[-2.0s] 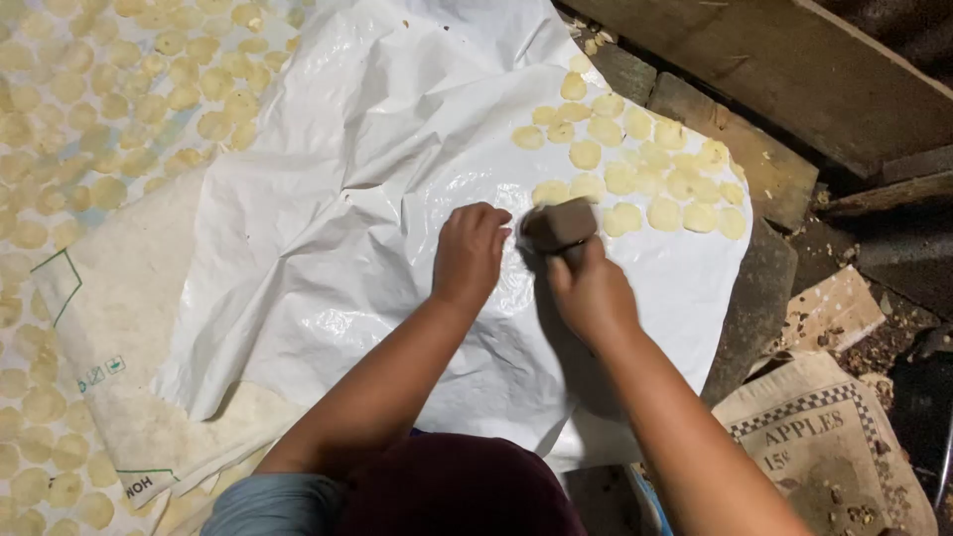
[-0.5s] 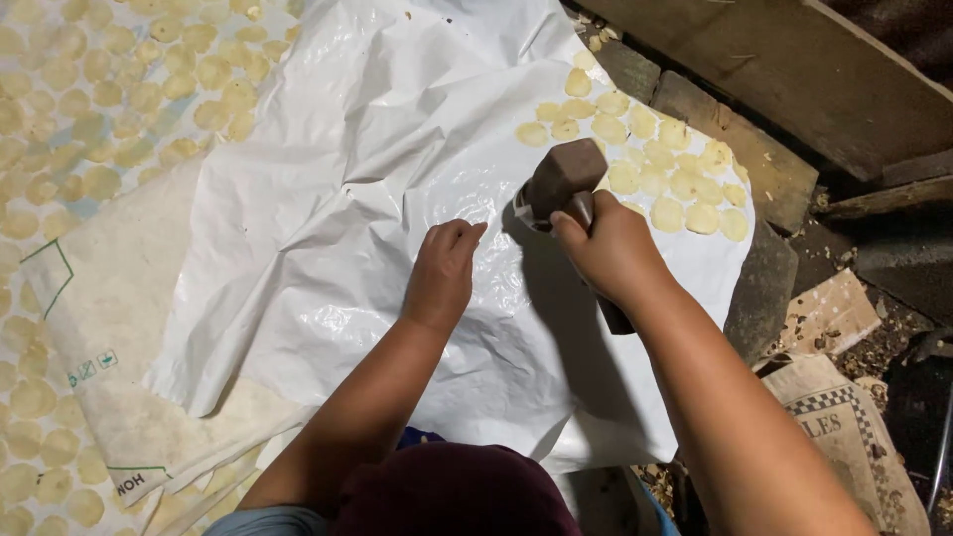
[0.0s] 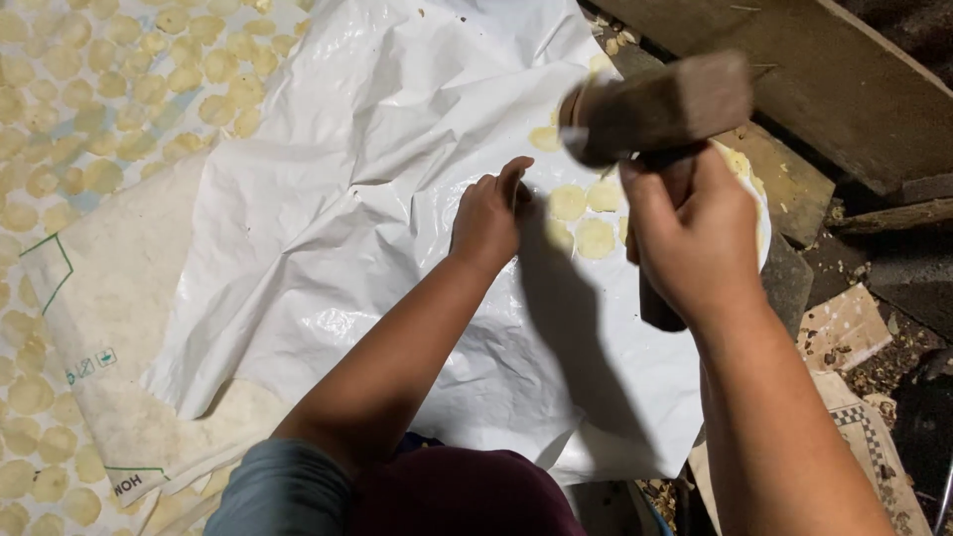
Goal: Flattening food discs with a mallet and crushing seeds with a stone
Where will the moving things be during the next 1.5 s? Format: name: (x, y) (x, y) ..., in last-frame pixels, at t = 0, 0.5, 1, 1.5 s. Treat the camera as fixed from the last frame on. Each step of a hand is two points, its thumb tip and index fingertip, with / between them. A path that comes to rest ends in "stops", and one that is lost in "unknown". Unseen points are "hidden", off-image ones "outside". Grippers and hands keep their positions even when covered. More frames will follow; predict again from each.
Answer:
brown mallet: (660, 141) (565, 183) (560, 179) (551, 190)
left hand: (508, 209)/(520, 161) (479, 242)/(485, 235) (490, 207)/(488, 187) (476, 217)/(483, 206)
right hand: (635, 168)/(648, 187) (541, 207)/(565, 217) (547, 213)/(576, 210) (538, 220)/(567, 218)

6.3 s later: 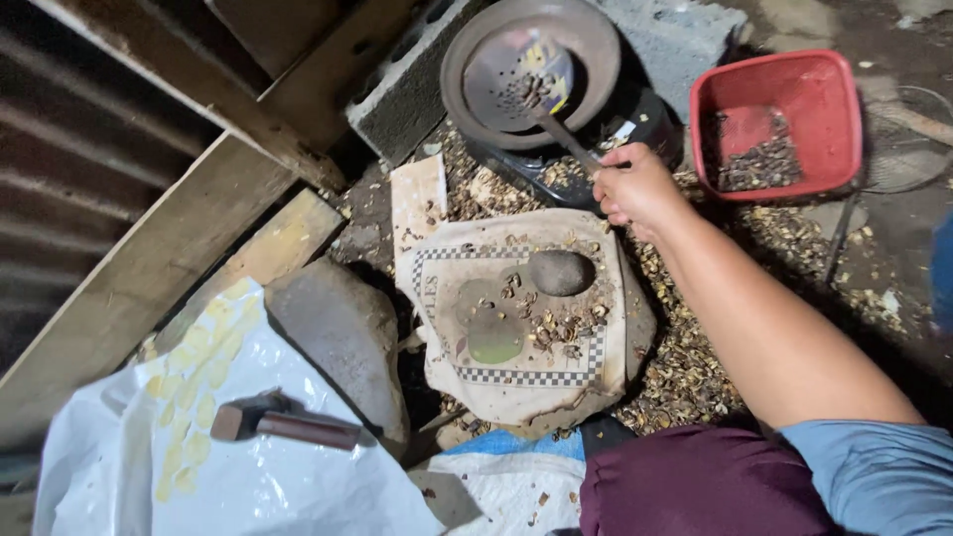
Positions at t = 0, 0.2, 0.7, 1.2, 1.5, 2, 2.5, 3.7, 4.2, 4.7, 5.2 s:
round grey stone: (560, 272) (560, 272) (560, 272) (560, 272) (560, 272) (560, 272) (560, 272) (517, 301) (522, 294) (510, 298) (498, 307)
perforated metal ladle: (539, 107) (540, 123) (570, 136) (522, 167) (486, 206) (573, 98) (528, 92) (534, 154) stops
handful of seeds: (529, 92) (527, 104) (545, 118) (502, 154) (464, 295) hidden hidden (466, 319) (476, 319) (464, 325) (469, 326)
left hand: (280, 535)/(267, 514) outside (484, 326)/(473, 297) (436, 257)/(453, 245) (435, 284)/(456, 262) (498, 323)/(493, 305) (487, 327)/(479, 305) (473, 323)/(467, 311) (490, 324)/(480, 316) (464, 328)/(457, 317) (460, 336)/(455, 319)
right hand: (602, 174)/(611, 158) (605, 184)/(610, 165) (637, 200)/(638, 181) (633, 240)/(631, 210) (641, 284)/(629, 248) (636, 146)/(639, 122) (601, 164)/(599, 136) (488, 322)/(482, 293) (491, 309)/(492, 278) (476, 318)/(479, 293) (460, 325)/(455, 296)

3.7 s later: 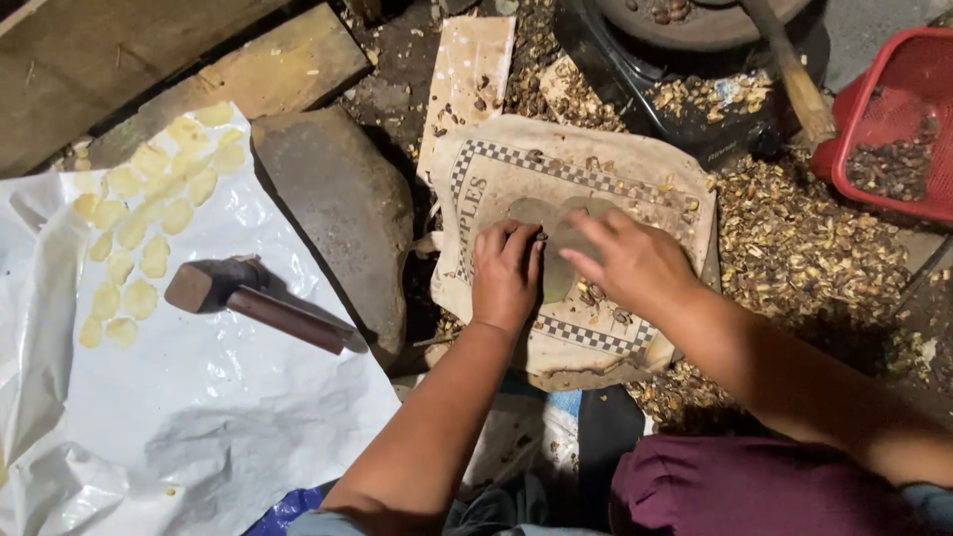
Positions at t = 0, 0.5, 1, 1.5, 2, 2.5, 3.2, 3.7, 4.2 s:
round grey stone: (587, 232) (592, 225) (575, 226) (562, 233) (560, 212) (571, 217) (591, 231) (567, 218) (537, 242)
handful of seeds: (538, 238) (546, 241) (532, 244) (537, 247) (542, 251) (542, 251) (554, 254) (555, 264) (555, 264)
left hand: (542, 245)/(539, 228) (560, 252)/(550, 239) (527, 247)/(523, 232) (520, 256)/(523, 234) (525, 245)/(521, 228) (525, 245)/(522, 225) (546, 248)/(538, 240) (519, 249)/(517, 227) (513, 261)/(501, 228)
right hand: (573, 252)/(574, 213) (579, 236)/(588, 199) (556, 242)/(564, 212) (540, 246)/(541, 207) (544, 217)/(549, 193) (550, 227)/(564, 197) (580, 243)/(592, 210) (553, 232)/(562, 200) (527, 258)/(526, 217)

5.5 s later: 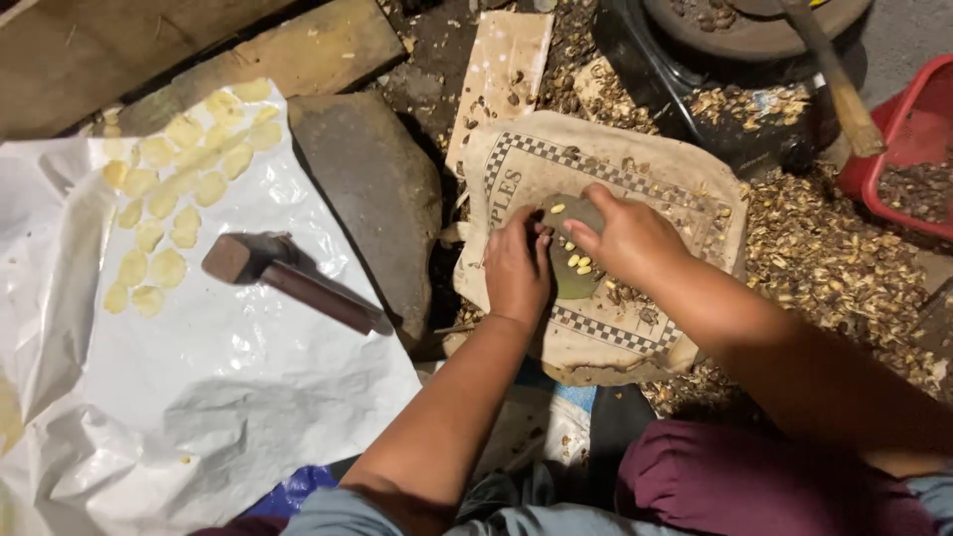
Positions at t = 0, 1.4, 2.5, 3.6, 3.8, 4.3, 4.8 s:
round grey stone: (587, 217) (608, 221) (681, 225) stops
handful of seeds: (576, 261) (576, 261) (576, 261) (526, 303) (533, 313) (521, 297) (536, 280)
left hand: (546, 239)/(533, 209) (541, 262)/(518, 220) (549, 286)/(540, 279) (543, 273)/(555, 281) (542, 286)/(556, 294) (528, 273)/(540, 281) (553, 255)/(566, 263)
right hand: (573, 224)/(583, 197) (583, 229)/(590, 189) (595, 242)/(595, 234) (589, 263)/(572, 269) (587, 261)/(564, 260) (602, 271)/(602, 261) (636, 253)/(604, 208)

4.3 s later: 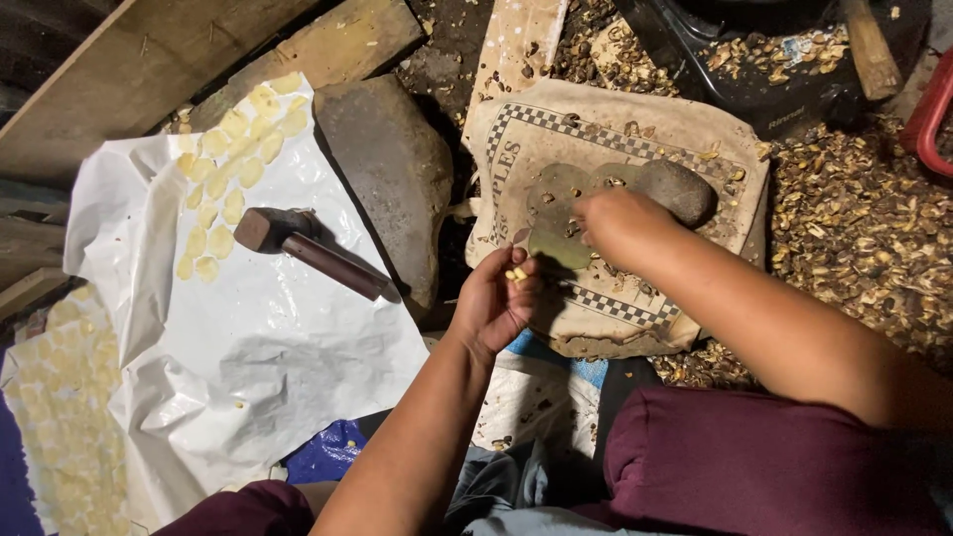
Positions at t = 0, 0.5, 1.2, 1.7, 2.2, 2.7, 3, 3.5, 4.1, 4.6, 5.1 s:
brown mallet: (302, 249) (301, 240) (300, 229) (356, 223) (123, 36) (264, 120) (205, 100) (285, 146) (253, 129) (145, 94) (250, 144)
handful of seeds: (517, 272) (523, 254) hidden hidden (330, 153) (324, 160) (321, 164) (317, 182) (314, 201) hidden hidden
left hand: (506, 246)/(517, 253) (516, 226)/(529, 232) (253, 203)/(257, 192) (248, 192)/(242, 188) (292, 164)/(282, 162) (253, 207)/(249, 202) (273, 175)/(266, 166) (267, 205)/(254, 192) (266, 219)/(262, 206) (283, 216)/(278, 209) (273, 200)/(268, 199)
right hand: (589, 244)/(590, 235) (555, 213)/(526, 172) (301, 255)/(316, 230) (346, 252)/(370, 226) (131, 80)/(148, 78) (252, 147)/(286, 119) (199, 130)/(228, 127) (270, 165)/(307, 152) (235, 158)/(277, 132) (153, 124)/(167, 116) (234, 169)/(272, 157)

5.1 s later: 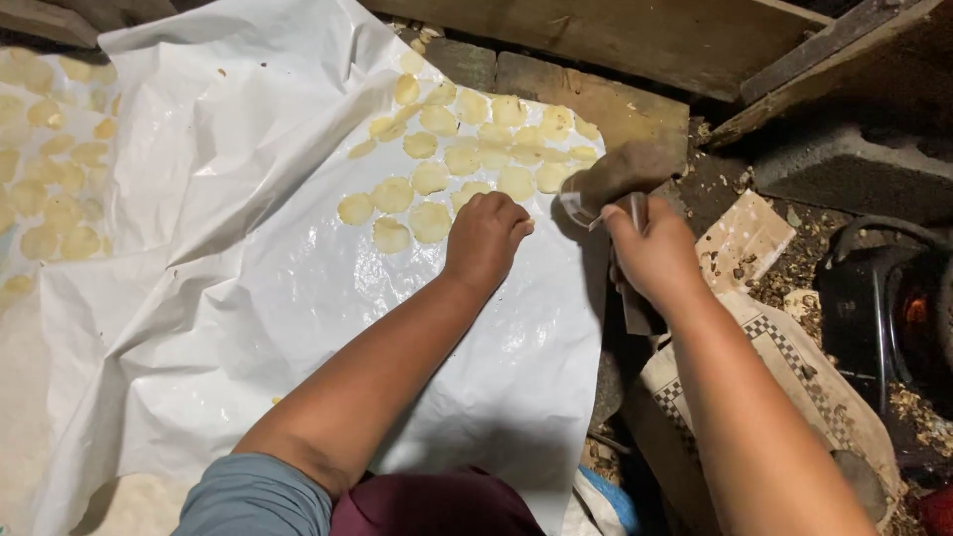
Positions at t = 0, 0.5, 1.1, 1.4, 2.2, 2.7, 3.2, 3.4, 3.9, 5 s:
brown mallet: (624, 199) (568, 209) (593, 206) (717, 161) (579, 189) (725, 116) (534, 219) (673, 135) (515, 225) (637, 169)
handful of seeds: hidden hidden (512, 227) (525, 221) (477, 243) (500, 227) (456, 244) (484, 233) hidden (456, 249)
left hand: (532, 229)/(524, 221) (505, 229)/(499, 223) (504, 234)/(516, 210) (517, 227)/(525, 191) (478, 248)/(475, 240) (501, 235)/(490, 228) (455, 248)/(455, 240) (486, 241)/(478, 230) (451, 260)/(439, 254) (454, 255)/(448, 212)
right hand: (601, 215)/(624, 224) (553, 239)/(588, 231) (567, 231)/(593, 246) (649, 198)/(657, 193) (566, 213)/(594, 221) (699, 121)/(691, 158) (509, 242)/(539, 256) (641, 173)/(671, 180) (502, 252)/(536, 247) (624, 193)/(665, 159)

